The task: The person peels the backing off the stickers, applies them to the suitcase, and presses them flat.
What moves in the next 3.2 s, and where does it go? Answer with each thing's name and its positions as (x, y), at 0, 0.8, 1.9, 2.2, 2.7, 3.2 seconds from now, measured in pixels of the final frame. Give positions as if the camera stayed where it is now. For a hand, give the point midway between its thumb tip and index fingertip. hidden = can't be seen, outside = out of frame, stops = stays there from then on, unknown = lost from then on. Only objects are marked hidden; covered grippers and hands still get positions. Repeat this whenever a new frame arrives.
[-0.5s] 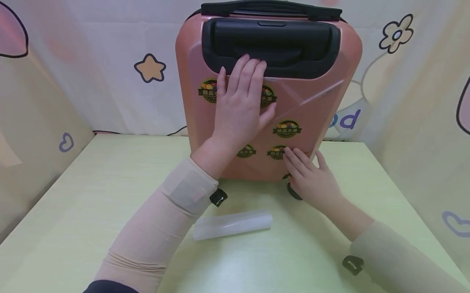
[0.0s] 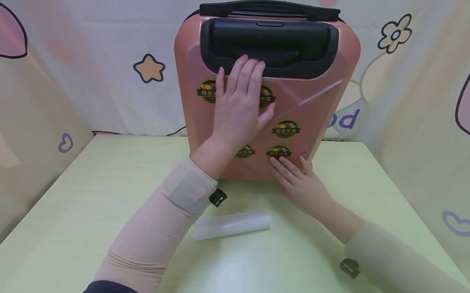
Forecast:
right hand: (276, 172) (283, 172) (289, 167) (291, 167) (292, 169) (290, 173)

